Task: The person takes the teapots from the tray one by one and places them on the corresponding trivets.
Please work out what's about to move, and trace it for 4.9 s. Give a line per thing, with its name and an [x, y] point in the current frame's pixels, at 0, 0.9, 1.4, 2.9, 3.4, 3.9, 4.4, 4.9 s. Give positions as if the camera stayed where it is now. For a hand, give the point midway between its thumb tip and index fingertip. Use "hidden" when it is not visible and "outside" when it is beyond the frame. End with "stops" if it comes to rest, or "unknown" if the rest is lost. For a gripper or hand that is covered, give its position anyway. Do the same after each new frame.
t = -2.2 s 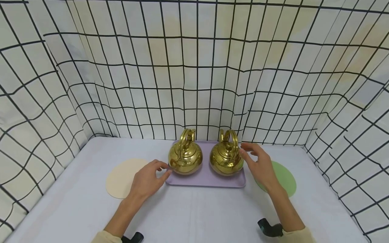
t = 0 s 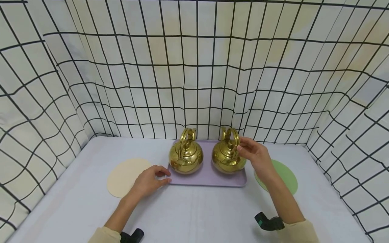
gold metal teapot: [229, 156] [238, 152] [245, 152] [265, 158] [271, 160] [276, 165] [280, 169] [279, 170]
right hand: [229, 143] [239, 139] [246, 138] [267, 144] [275, 147] [280, 151] [283, 154] [285, 157]

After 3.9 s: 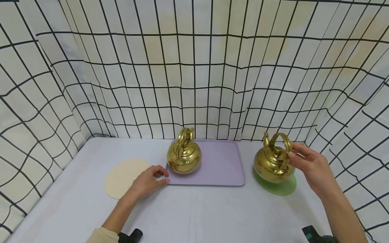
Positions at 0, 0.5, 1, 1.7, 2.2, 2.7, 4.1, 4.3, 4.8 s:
right hand: [278, 150] [281, 153] [283, 156] [286, 158] [287, 156] [287, 148] [260, 151] [252, 152] [241, 156]

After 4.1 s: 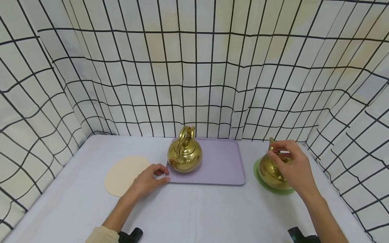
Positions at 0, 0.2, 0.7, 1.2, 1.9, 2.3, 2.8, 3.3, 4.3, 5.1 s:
left hand: [162, 177] [162, 177] [162, 177] [162, 177] [162, 177] [162, 177] [162, 177] [162, 174] [161, 148] [170, 143]
right hand: [261, 151] [254, 152] [242, 156] [233, 162] [226, 170] [223, 174] [221, 177] stops

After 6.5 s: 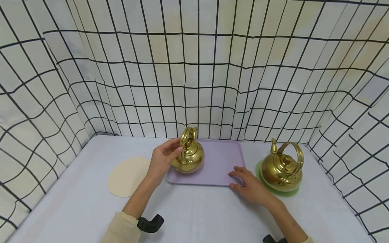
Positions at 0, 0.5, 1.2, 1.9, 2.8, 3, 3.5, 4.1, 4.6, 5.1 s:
gold metal teapot: [187, 156] [188, 157] [185, 156] [182, 155] [176, 155] [174, 155] [169, 155] [161, 155] [153, 155] [148, 158]
left hand: [176, 144] [178, 145] [174, 143] [171, 142] [163, 141] [160, 141] [153, 140] [144, 140] [136, 140] [130, 142]

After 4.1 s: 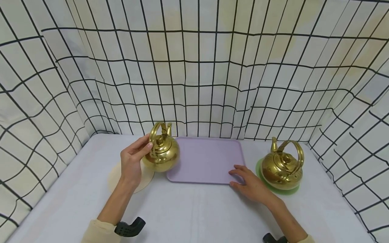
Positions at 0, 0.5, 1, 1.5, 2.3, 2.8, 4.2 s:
gold metal teapot: [161, 153] [154, 154] [148, 157] [143, 159] [136, 162] [132, 164] [129, 169]
left hand: [144, 138] [136, 139] [130, 141] [124, 143] [116, 146] [111, 149] [105, 155]

